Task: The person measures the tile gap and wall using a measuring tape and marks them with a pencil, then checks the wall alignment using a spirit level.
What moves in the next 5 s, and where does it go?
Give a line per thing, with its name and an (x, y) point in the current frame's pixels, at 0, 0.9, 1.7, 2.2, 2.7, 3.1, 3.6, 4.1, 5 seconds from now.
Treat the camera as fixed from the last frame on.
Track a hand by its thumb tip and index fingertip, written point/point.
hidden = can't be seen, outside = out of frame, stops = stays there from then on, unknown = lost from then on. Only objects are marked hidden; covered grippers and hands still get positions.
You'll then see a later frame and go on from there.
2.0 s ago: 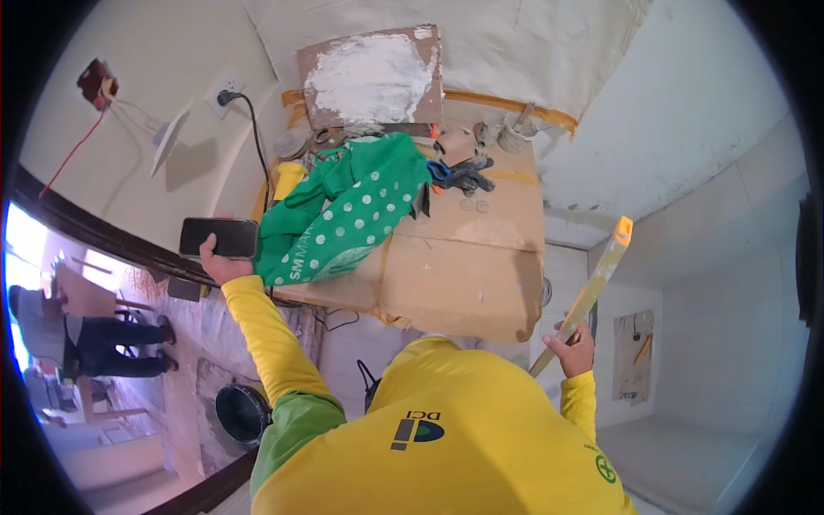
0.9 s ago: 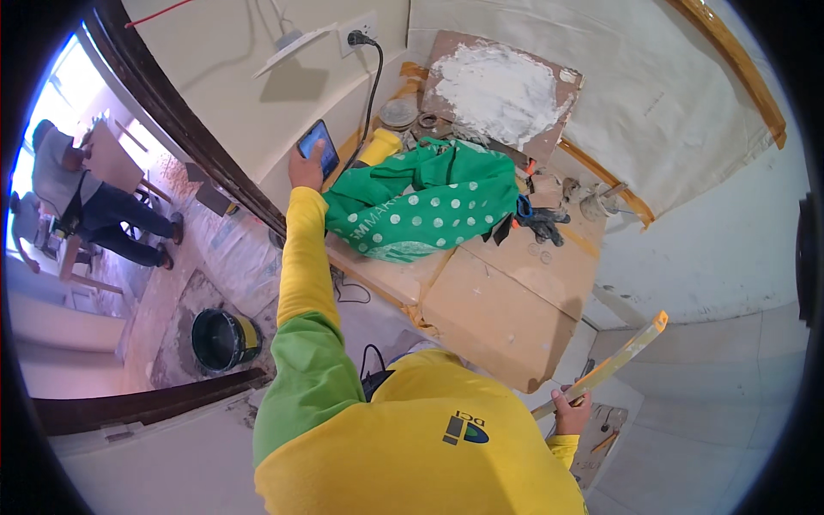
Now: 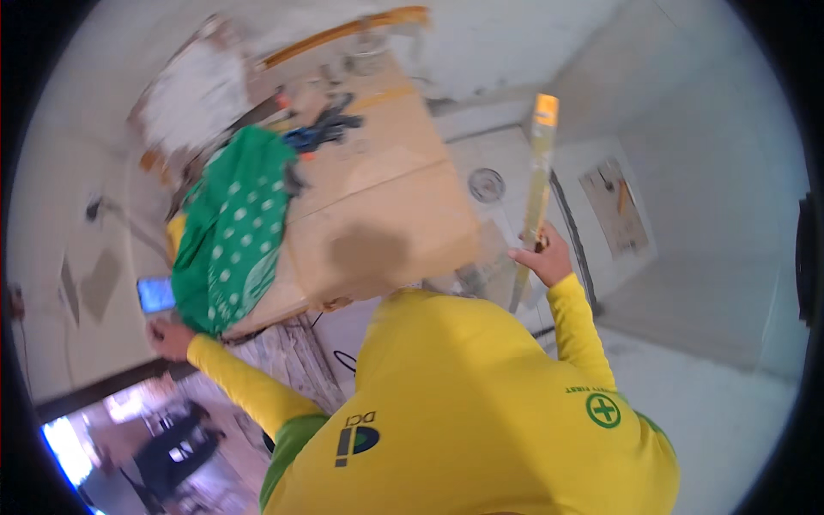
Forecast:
gray and yellow spirit level: (537, 200) (594, 266) (617, 119) (632, 129) (639, 129) (603, 123) (585, 118) stops
yellow pencil: hidden hidden (682, 256) (676, 186) (647, 143) (622, 112) (605, 113) (607, 104) (614, 105)
left hand: (156, 312)/(155, 309) (610, 293)/(610, 274) (629, 126)/(616, 118) (641, 136)/(632, 130) (631, 139)/(628, 126) (571, 149)/(567, 155) (562, 132)/(563, 129) stops
right hand: (514, 251)/(527, 223) (605, 306)/(608, 289) (678, 244)/(674, 246) (671, 181)/(669, 178) (643, 129)/(642, 118) (612, 106)/(612, 107) (596, 107)/(597, 104) (596, 106)/(601, 99) (603, 104)/(604, 97)

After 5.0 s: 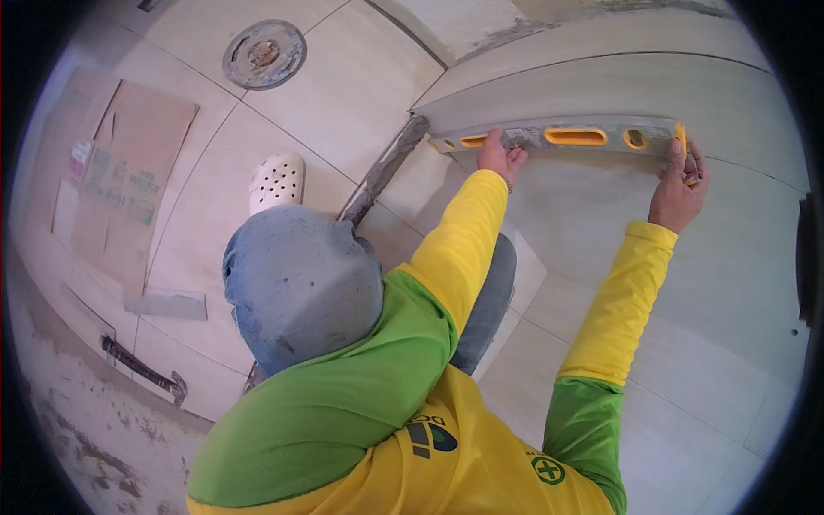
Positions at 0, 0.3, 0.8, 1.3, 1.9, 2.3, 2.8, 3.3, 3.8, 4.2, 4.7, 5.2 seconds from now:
yellow pencil: (690, 180) (689, 182) (689, 186) (690, 186) (688, 186) (669, 166) (676, 164) (673, 175) (680, 178) (679, 176) (682, 178) (675, 172)
right hand: (677, 137)/(685, 143) (678, 138)/(679, 136) (679, 142)/(678, 140) (681, 142)/(680, 140) (682, 144)/(681, 141) (675, 147)/(674, 137) stops

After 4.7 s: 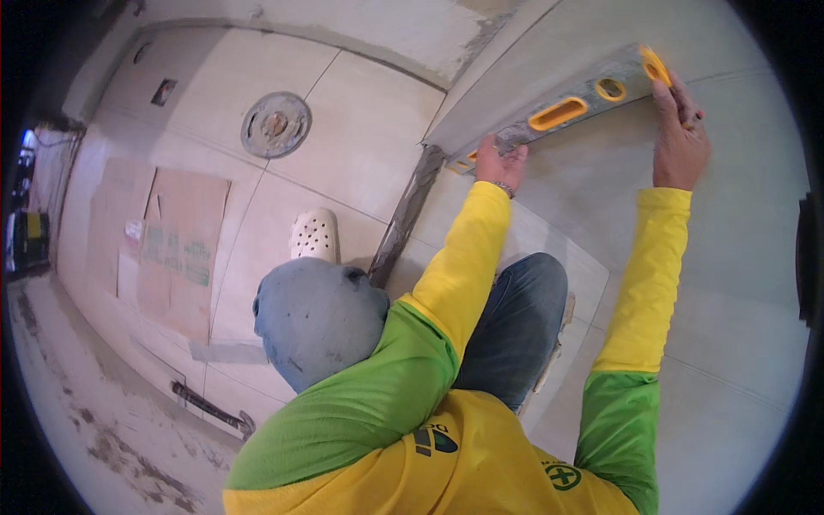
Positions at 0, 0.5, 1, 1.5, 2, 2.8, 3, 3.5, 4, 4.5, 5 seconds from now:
yellow pencil: (690, 122) (679, 119) hidden hidden hidden (677, 121) (677, 120) (677, 120) (647, 161) (622, 191) (602, 213)
left hand: (490, 133)/(501, 136) (484, 128)/(500, 123) (481, 129)/(497, 125) (480, 129)/(497, 124) (482, 129)/(497, 124) (481, 128)/(498, 126) (481, 128)/(497, 126) (482, 128)/(498, 126) (484, 125)/(495, 146) (508, 129)/(499, 139) (511, 133)/(513, 144)
right hand: (661, 80)/(668, 71) (662, 89)/(661, 74) (659, 87)/(658, 72) (657, 84)/(656, 70) (657, 84)/(656, 70) (658, 87)/(656, 71) (658, 88)/(657, 71) (658, 87)/(657, 72) (661, 87)/(658, 74) (658, 86)/(658, 71) (633, 202)/(612, 194)

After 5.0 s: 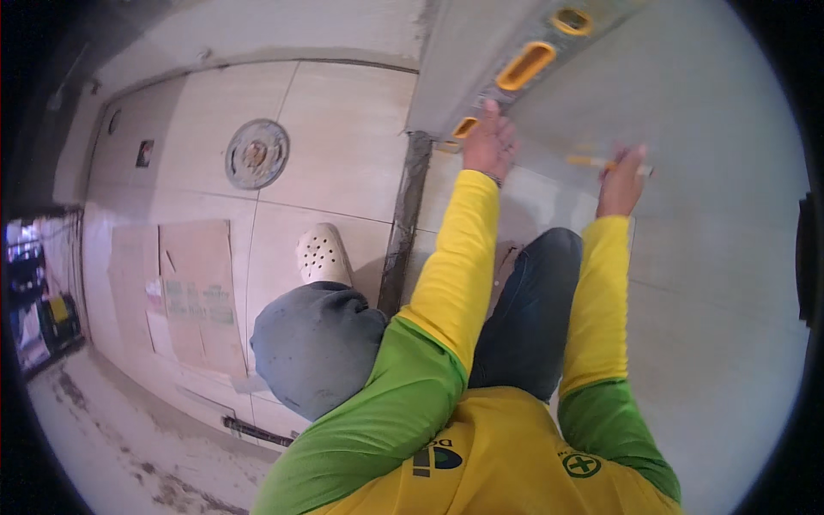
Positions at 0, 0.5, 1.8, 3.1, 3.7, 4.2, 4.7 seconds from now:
gray and yellow spirit level: (524, 67) (550, 73) (547, 84) (554, 81) (653, 202) (663, 242) (583, 291)
yellow pencil: (609, 164) hidden (432, 144) (572, 189) (692, 233) hidden hidden
left hand: (487, 100)/(497, 110) (504, 99)/(514, 112) (493, 108)/(500, 118) (481, 106)/(503, 104) (589, 183)/(591, 189) (590, 177)/(588, 175) (543, 147)/(549, 157)
right hand: (640, 145)/(615, 141) (468, 208)/(472, 202) (414, 148)/(423, 150) (566, 175)/(567, 170) (683, 200)/(686, 211) (672, 229)/(679, 221) (579, 245)/(591, 228)

